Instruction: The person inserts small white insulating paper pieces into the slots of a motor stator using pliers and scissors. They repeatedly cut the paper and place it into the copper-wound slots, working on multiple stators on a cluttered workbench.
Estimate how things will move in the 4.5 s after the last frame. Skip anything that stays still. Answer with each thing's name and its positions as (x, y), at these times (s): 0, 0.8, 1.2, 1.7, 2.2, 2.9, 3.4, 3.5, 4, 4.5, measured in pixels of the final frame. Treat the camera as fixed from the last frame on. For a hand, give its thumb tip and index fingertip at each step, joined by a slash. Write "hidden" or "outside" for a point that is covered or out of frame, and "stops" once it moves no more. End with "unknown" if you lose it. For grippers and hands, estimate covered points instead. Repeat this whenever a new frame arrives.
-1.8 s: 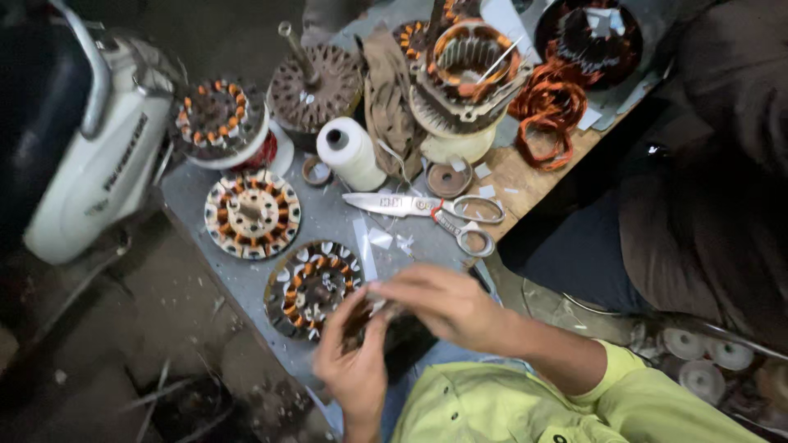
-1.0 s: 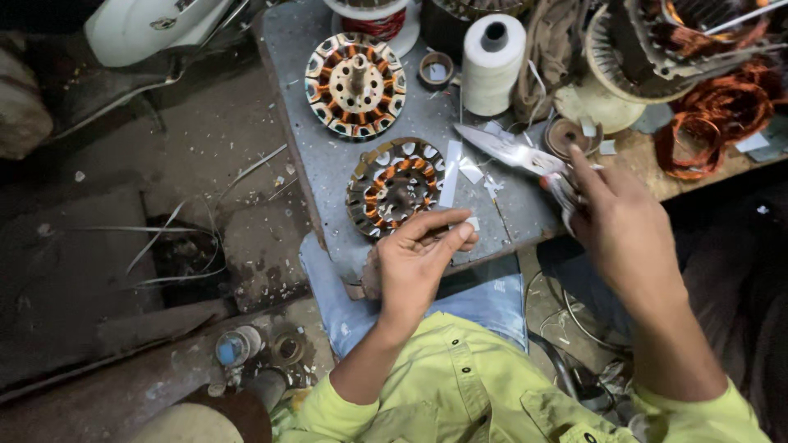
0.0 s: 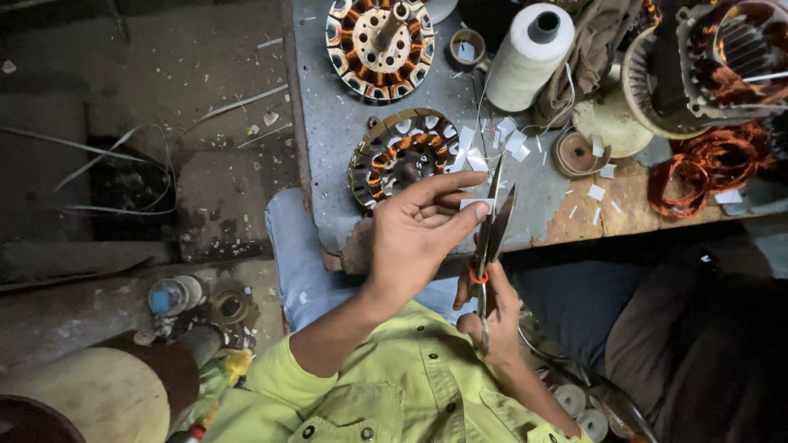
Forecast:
steel scissors with red band: (484, 258) (525, 214) (536, 150) stops
small brown ring-shaped roll: (467, 48) (467, 48) (467, 48) (471, 33) (608, 85) outside hidden hidden hidden hidden
small white insulating paper piece: (477, 207) (465, 227) (440, 233) hidden hidden (411, 249) (470, 242) (492, 239) (472, 237) (447, 252)
left hand: (479, 212)/(476, 175) (469, 232)/(473, 205) (440, 236)/(439, 222) (438, 234)/(438, 222) (426, 237)/(423, 222) (405, 248)/(403, 239) (461, 230)/(465, 229) (477, 239)/(481, 236) (456, 243)/(458, 231) (444, 258)/(440, 251)
right hand: (460, 326)/(470, 258) (492, 255)/(534, 199) (548, 208)/(561, 143) (489, 74)/(482, 36) (620, 123)/(633, 106) outside (517, 249)/(538, 219) (493, 247)/(503, 231) (475, 243)/(480, 223) (463, 255)/(458, 240)

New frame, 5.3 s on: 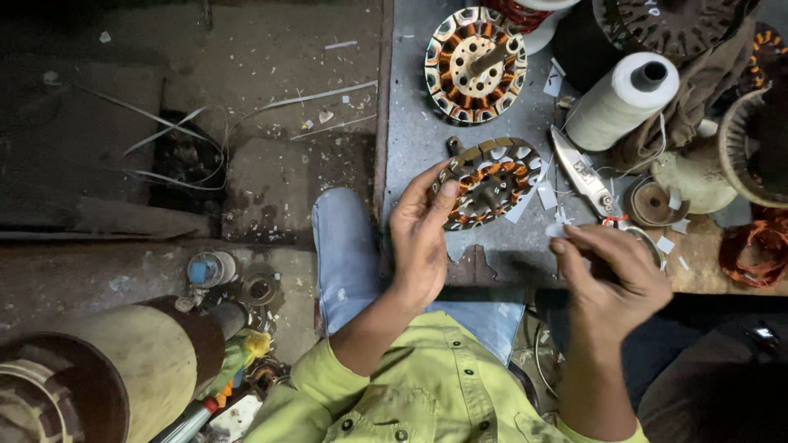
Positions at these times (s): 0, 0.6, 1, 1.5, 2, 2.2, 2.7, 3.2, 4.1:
steel scissors with red band: (600, 197) (600, 197) (600, 197) (600, 197) (600, 197) (600, 197) (600, 197) (616, 203) (529, 292)
olive-rimmed copper-wound stator with white inserts: (488, 183) (495, 210) (502, 221) (505, 198) (487, 185) (485, 185) (469, 183) stops
small white insulating paper piece: (557, 230) (513, 208) (523, 221) hidden hidden hidden hidden hidden hidden
small white insulating paper piece: hidden hidden hidden hidden (559, 202) (558, 211) (528, 256) (530, 265) (548, 233)
left hand: (451, 187)/(452, 161) (490, 226)/(487, 197) (498, 239)/(496, 207) (499, 201)/(498, 158) (495, 157)/(489, 143) (489, 157)/(488, 143) (513, 266)/(524, 240) (520, 267)/(524, 253) (549, 238)/(555, 207)
right hand: (558, 237)/(575, 229) (516, 212)/(531, 205) (511, 234)/(558, 201) (608, 196)/(640, 168) (559, 244)/(558, 210) (563, 233)/(576, 213) (564, 276)/(564, 253) (639, 269)/(661, 208) (508, 353)/(513, 289)

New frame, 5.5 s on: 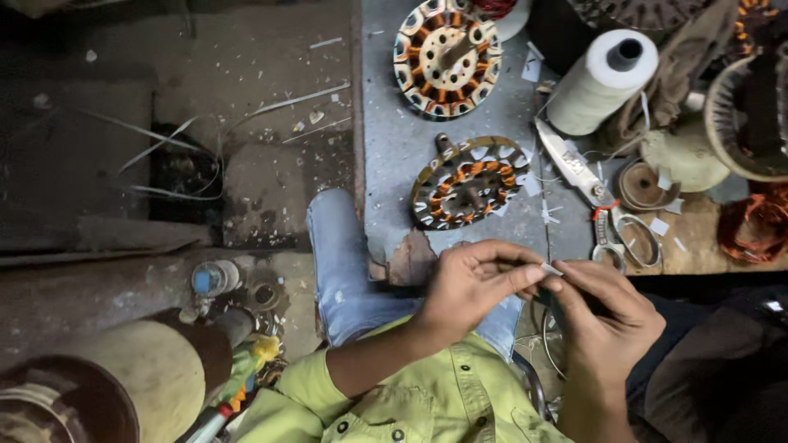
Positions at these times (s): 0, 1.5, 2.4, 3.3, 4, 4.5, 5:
steel scissors with red band: (596, 194) (596, 194) (596, 194) (596, 194) (627, 232) (520, 277) (548, 262)
olive-rimmed copper-wound stator with white inserts: (469, 182) (490, 172) (479, 179) (466, 164) stops
small white insulating paper piece: (550, 269) (487, 172) hidden hidden hidden hidden hidden
small white insulating paper piece: hidden hidden hidden (523, 254) (548, 212) (523, 213) (510, 217)
left hand: (534, 275)/(542, 264) (467, 194)/(471, 167) (467, 161)/(465, 137) (495, 260)/(500, 243) (531, 218)/(534, 201) (526, 218)/(528, 181) (507, 233)/(515, 200)
right hand: (553, 281)/(564, 268) (491, 183)/(519, 159) (557, 203)/(563, 184) (572, 285)/(575, 250) (614, 268)/(647, 225) (499, 327)/(495, 291) (512, 297)/(531, 260)

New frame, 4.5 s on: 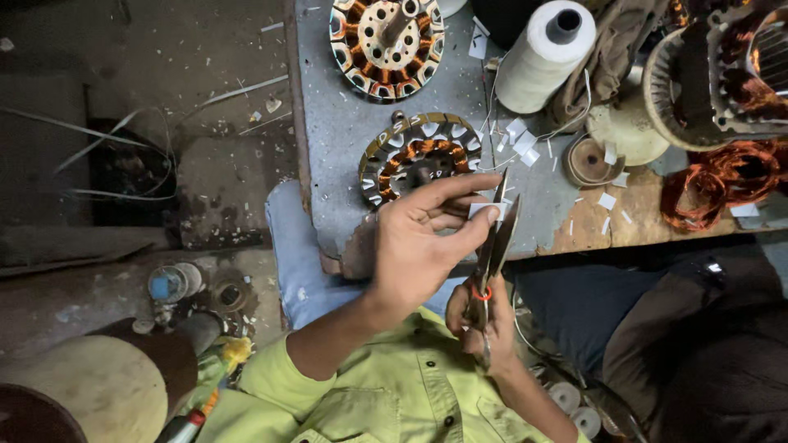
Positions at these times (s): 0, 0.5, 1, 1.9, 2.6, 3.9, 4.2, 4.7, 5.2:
steel scissors with red band: (489, 268) (515, 252) (552, 163) stops
olive-rimmed copper-wound stator with white inserts: (420, 160) (420, 160) (420, 160) (420, 160) (433, 146) (478, 232) (470, 216) (449, 99) (478, 52)
small white insulating paper piece: (488, 212) (475, 216) (477, 256) (467, 200) (418, 136) hidden hidden hidden hidden
left hand: (491, 217)/(492, 178) (473, 233)/(479, 198) (466, 255)/(474, 241) (367, 197)/(359, 172) (397, 155)/(412, 132) (451, 261)/(473, 253) (439, 259)/(463, 246) (429, 237)/(431, 210) (412, 24)/outside
right hand: (471, 324)/(465, 285) (482, 291)/(498, 251) (497, 271)/(516, 231) (468, 213)/(476, 194) (425, 146)/(432, 133) (494, 206)/(493, 149) (485, 204)/(485, 173) (471, 97)/(479, 74) (495, 61)/(525, 16)

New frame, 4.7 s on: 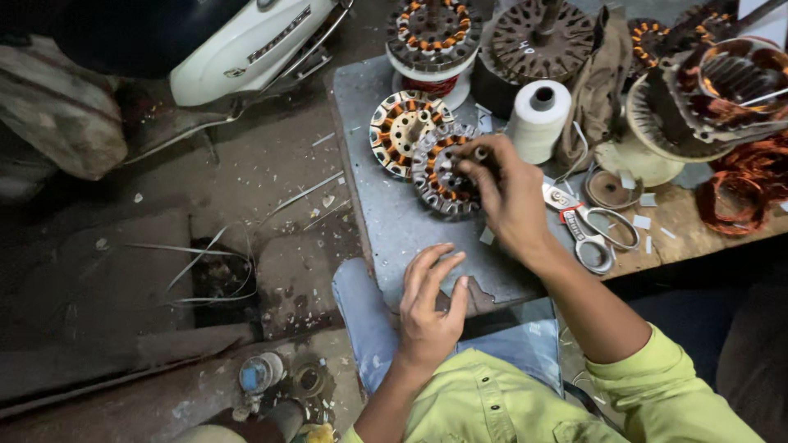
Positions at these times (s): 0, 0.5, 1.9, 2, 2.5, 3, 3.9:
steel scissors with red band: (566, 207) (566, 207) (540, 197) (544, 198) (587, 232) (581, 184) (621, 247)
olive-rimmed copper-wound stator with white inserts: (453, 170) (465, 135) (445, 141) stops
dark copper-wound stator: (433, 28) (433, 28) (434, 226) (438, 224) (436, 224) (428, 227) (428, 227)
left hand: (462, 280)/(458, 255) (413, 129)/(403, 113) (416, 241)/(399, 213) (422, 241)/(409, 216) (421, 244)/(402, 215) (426, 252)/(385, 225) (543, 290)/(555, 267)
right hand: (469, 165)/(471, 148) (482, 137)/(494, 105) (534, 255)/(538, 211) (568, 262)/(558, 220) (627, 270)/(614, 225) (576, 219)/(603, 181) (582, 258)/(616, 241)

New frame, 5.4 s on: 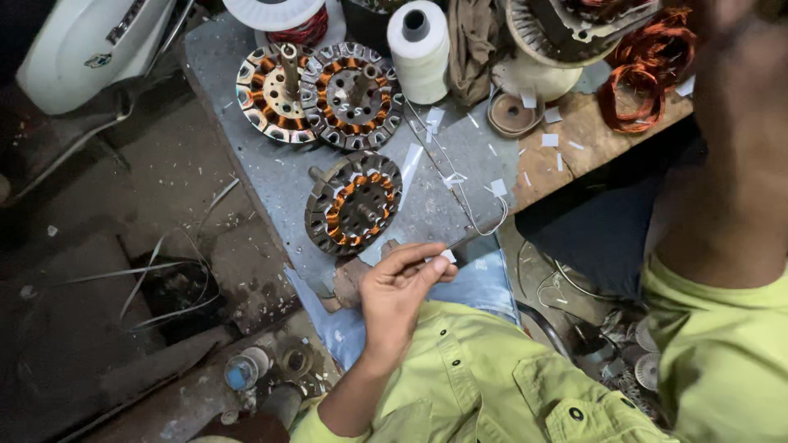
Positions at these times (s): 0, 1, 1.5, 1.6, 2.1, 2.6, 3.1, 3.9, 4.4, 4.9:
steel scissors with red band: hidden (481, 274) (526, 178) (515, 159) (500, 149) stops
dark copper-wound stator: (353, 203) (353, 203) (353, 203) (353, 203) (353, 203) (353, 203) (353, 203) (370, 202) (375, 201) (374, 196)
small white insulating paper piece: (447, 256) (432, 239) (463, 249) (463, 250) (464, 254) (427, 267) (386, 238) (350, 200) stops
left hand: (439, 262)/(438, 245) (436, 245)/(430, 213) (451, 254)/(455, 240) (454, 255)/(458, 248) (459, 266)/(460, 253) (426, 277)/(416, 271) (346, 257)/(342, 245) (341, 214)/(349, 189) (340, 211)/(346, 184) (331, 205)/(344, 180)
right hand: (636, 102)/(696, 35) (456, 332)/(470, 277) (529, 233)/(545, 169) (541, 203)/(540, 145) (483, 266)/(480, 248) (446, 274)/(432, 262) (394, 244)/(385, 229) (359, 203)/(362, 189) (364, 204)/(364, 186) (366, 202)/(360, 185)

